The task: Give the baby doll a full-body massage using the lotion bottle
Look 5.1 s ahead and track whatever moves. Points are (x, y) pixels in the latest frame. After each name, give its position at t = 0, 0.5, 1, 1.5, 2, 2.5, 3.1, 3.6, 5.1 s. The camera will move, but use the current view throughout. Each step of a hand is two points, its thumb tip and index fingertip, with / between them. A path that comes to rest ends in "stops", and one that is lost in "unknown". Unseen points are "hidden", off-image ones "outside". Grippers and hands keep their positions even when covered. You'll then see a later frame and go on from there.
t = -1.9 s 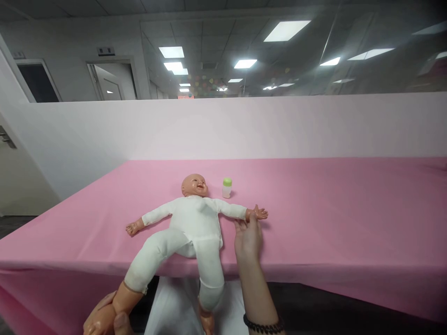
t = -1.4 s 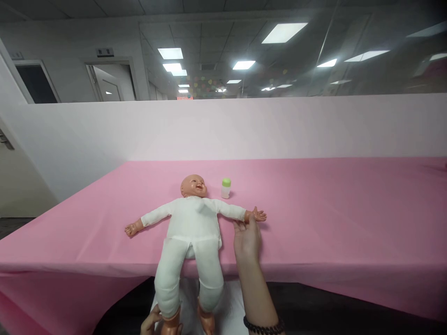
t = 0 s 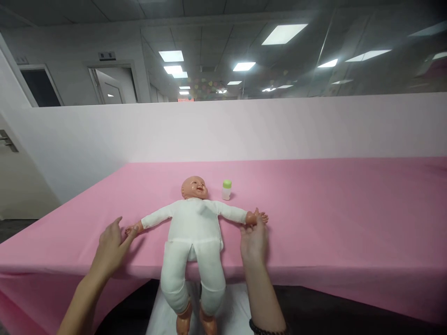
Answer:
left hand: (136, 230)/(125, 221) (157, 226)/(154, 226) (146, 225)/(136, 218) (139, 224)/(140, 221) (141, 224)/(141, 222) (139, 225)/(140, 220) (137, 224)/(140, 220) (141, 225)/(141, 221) (138, 223)/(140, 220)
right hand: (259, 213)/(259, 209) (246, 222)/(245, 216) (254, 219)/(253, 214) (254, 216)/(251, 218) (255, 218)/(253, 218) (256, 218)/(253, 217) (255, 219)/(253, 217) (254, 219)/(253, 217) (253, 221)/(253, 218)

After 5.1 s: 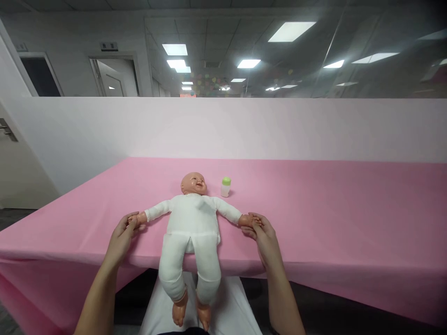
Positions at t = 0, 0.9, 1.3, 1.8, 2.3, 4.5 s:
left hand: (137, 216)/(138, 213) (168, 186)/(165, 182) (181, 187)/(177, 189) (178, 185)/(177, 189) (167, 195)/(171, 183) (175, 181)/(175, 181)
right hand: (249, 218)/(250, 215) (219, 187)/(220, 183) (209, 185)/(211, 187) (210, 184)/(212, 191) (224, 195)/(218, 179) unknown

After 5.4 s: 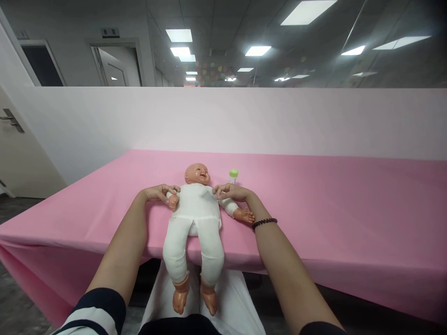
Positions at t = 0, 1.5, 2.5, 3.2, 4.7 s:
left hand: (168, 204)/(174, 195) (177, 179)/(180, 175) (181, 178)/(178, 177) (177, 171)/(175, 168) (177, 180)/(181, 170)
right hand: (218, 199)/(217, 199) (220, 187)/(213, 174) (215, 183)/(216, 179) (226, 166)/(222, 164) (224, 172)/(224, 169)

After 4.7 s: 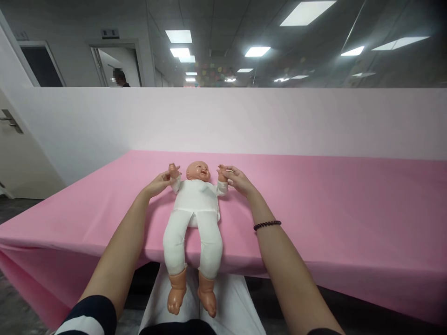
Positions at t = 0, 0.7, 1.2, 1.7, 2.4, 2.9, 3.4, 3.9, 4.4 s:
left hand: (176, 181)/(180, 171) (184, 179)/(182, 177) (179, 175)/(176, 173) (174, 184)/(173, 176) (165, 212)/(174, 201) (174, 170)/(173, 166) (184, 176)/(183, 177) (178, 172)/(179, 174) (173, 199)/(178, 190)
right hand: (223, 173)/(224, 170) (218, 175)/(217, 177) (221, 170)/(221, 167) (226, 184)/(219, 175) (232, 218)/(221, 211) (220, 171)/(219, 167) (217, 177)/(217, 177) (225, 169)/(222, 168) (224, 193)/(215, 185)

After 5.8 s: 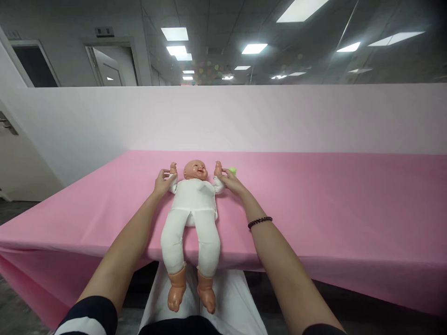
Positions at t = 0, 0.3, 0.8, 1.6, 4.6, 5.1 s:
left hand: (176, 174)/(171, 172) (178, 179)/(175, 181) (173, 176)/(173, 171) (165, 201)/(170, 198) (142, 180)/(132, 175) (170, 278)/(154, 265)
right hand: (216, 173)/(216, 170) (213, 176)/(213, 174) (219, 174)/(216, 171) (226, 209)/(216, 205) (239, 177)/(240, 179) unknown

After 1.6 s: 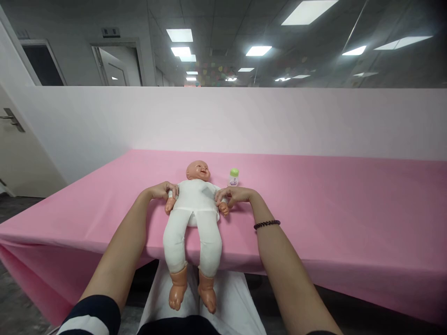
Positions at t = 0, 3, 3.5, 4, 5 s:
left hand: (167, 201)/(173, 197) (145, 179)/(135, 174) (171, 276)/(155, 263) unknown
right hand: (228, 210)/(218, 206) (241, 179)/(242, 181) unknown

